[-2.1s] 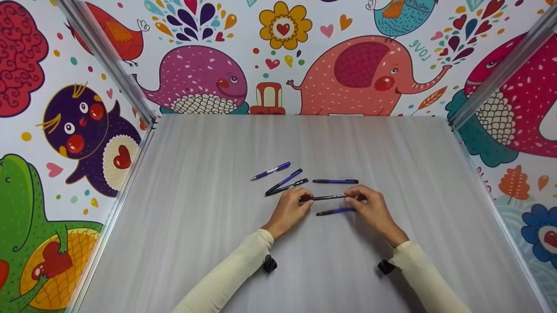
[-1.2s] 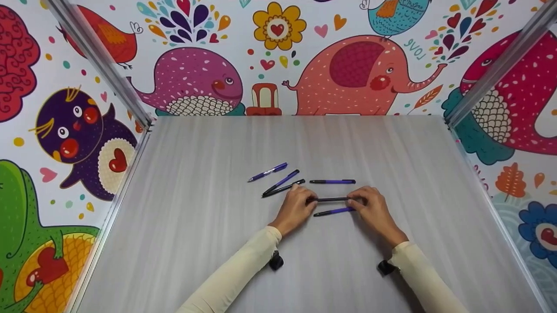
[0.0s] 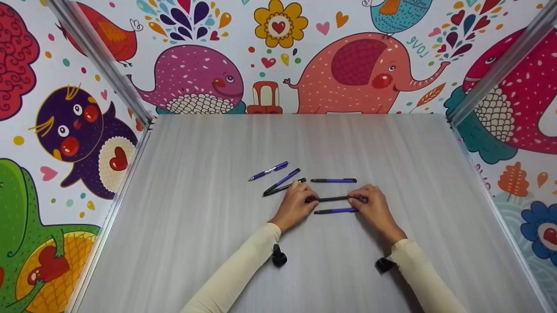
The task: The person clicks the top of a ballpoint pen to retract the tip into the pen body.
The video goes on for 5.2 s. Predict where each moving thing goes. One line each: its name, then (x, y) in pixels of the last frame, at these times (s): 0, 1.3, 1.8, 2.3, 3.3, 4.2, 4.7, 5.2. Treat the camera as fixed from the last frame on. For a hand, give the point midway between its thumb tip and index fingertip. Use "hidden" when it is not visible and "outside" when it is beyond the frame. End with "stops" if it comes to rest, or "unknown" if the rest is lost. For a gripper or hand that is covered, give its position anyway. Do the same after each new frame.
black ballpoint pen: (285, 187) (285, 187) (285, 187) (285, 187) (285, 187) (286, 186) (291, 188) (298, 188)
left hand: (319, 205) (318, 205) (318, 204) (307, 199) (278, 197) (276, 196) (277, 195) (284, 198)
right hand: (349, 202) (348, 202) (348, 202) (343, 198) (314, 190) (304, 187) (305, 189) (313, 187)

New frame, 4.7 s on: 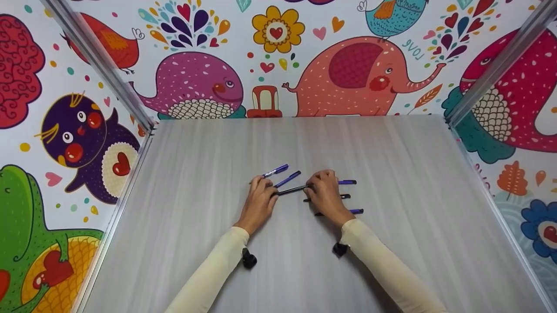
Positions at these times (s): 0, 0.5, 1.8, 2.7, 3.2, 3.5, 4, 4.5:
black ballpoint pen: (292, 190) (298, 190) (317, 193) (322, 200) (324, 204) (324, 206) (326, 208) (326, 211)
left hand: (278, 198) (285, 200) (308, 206) (321, 215) (325, 220) stops
right hand: (305, 191) (313, 188) (330, 187) (326, 188) (323, 191) (322, 194) (322, 197) (322, 199)

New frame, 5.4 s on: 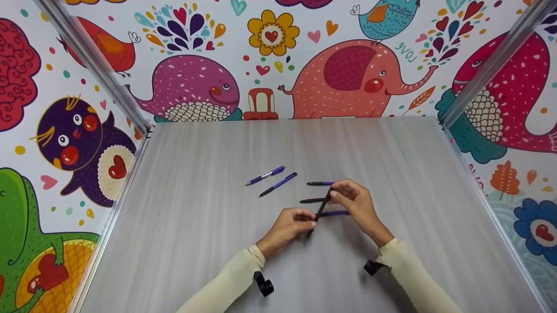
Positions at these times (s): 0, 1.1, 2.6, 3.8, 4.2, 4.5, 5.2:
black ballpoint pen: (319, 212) (305, 213) (300, 212) (300, 213) (299, 213) (295, 214) (293, 214)
left hand: (316, 227) (294, 222) (286, 220) (286, 220) (284, 217) (281, 212) (269, 198)
right hand: (330, 195) (323, 212) (315, 214) (315, 214) (315, 210) (313, 207) (305, 197)

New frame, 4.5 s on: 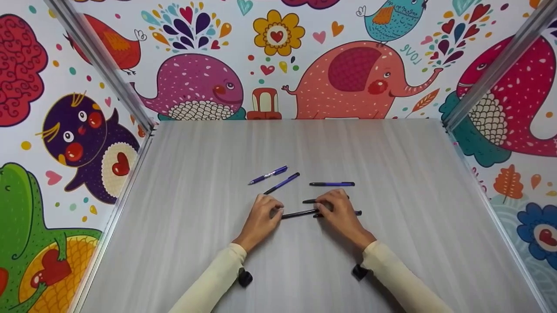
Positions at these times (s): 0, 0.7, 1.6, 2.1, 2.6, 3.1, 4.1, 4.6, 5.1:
blue ballpoint pen with black grip: (281, 184) (281, 184) (281, 184) (281, 184) (284, 183) (286, 184) (301, 192) (309, 195) (316, 194)
left hand: (283, 212) (271, 198) (270, 194) (271, 193) (271, 195) (272, 195) (287, 202) (294, 203) (300, 205)
right hand: (315, 208) (307, 197) (299, 186) (295, 183) (296, 183) (299, 185) (318, 195) (326, 198) (332, 197)

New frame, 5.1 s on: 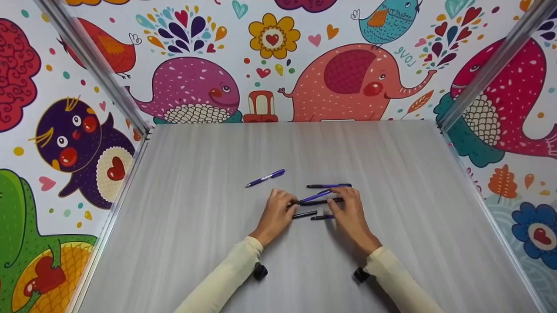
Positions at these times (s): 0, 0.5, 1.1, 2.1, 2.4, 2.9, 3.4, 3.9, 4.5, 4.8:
blue ballpoint pen with black grip: (313, 197) (312, 197) (312, 198) (314, 205) (315, 207) (315, 209) (316, 209) (317, 211) (317, 207) (316, 205)
left hand: (297, 208) (302, 210) (306, 214) (315, 224) (316, 226) (317, 226) (317, 226) (317, 227) (314, 224) (310, 221)
right hand: (329, 199) (327, 193) (321, 190) (318, 190) (317, 192) (313, 196) (315, 196) (316, 197) (326, 190) (330, 191)

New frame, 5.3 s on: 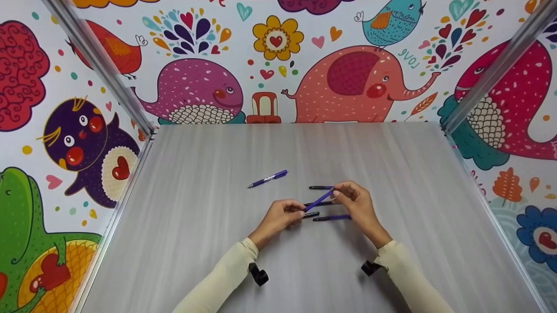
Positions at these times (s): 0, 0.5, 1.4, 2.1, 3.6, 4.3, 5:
blue ballpoint pen with black grip: (315, 203) (316, 200) (315, 196) (316, 194) (317, 186) stops
left hand: (305, 217) (302, 211) (301, 204) (302, 199) (302, 191) (301, 187) (300, 186)

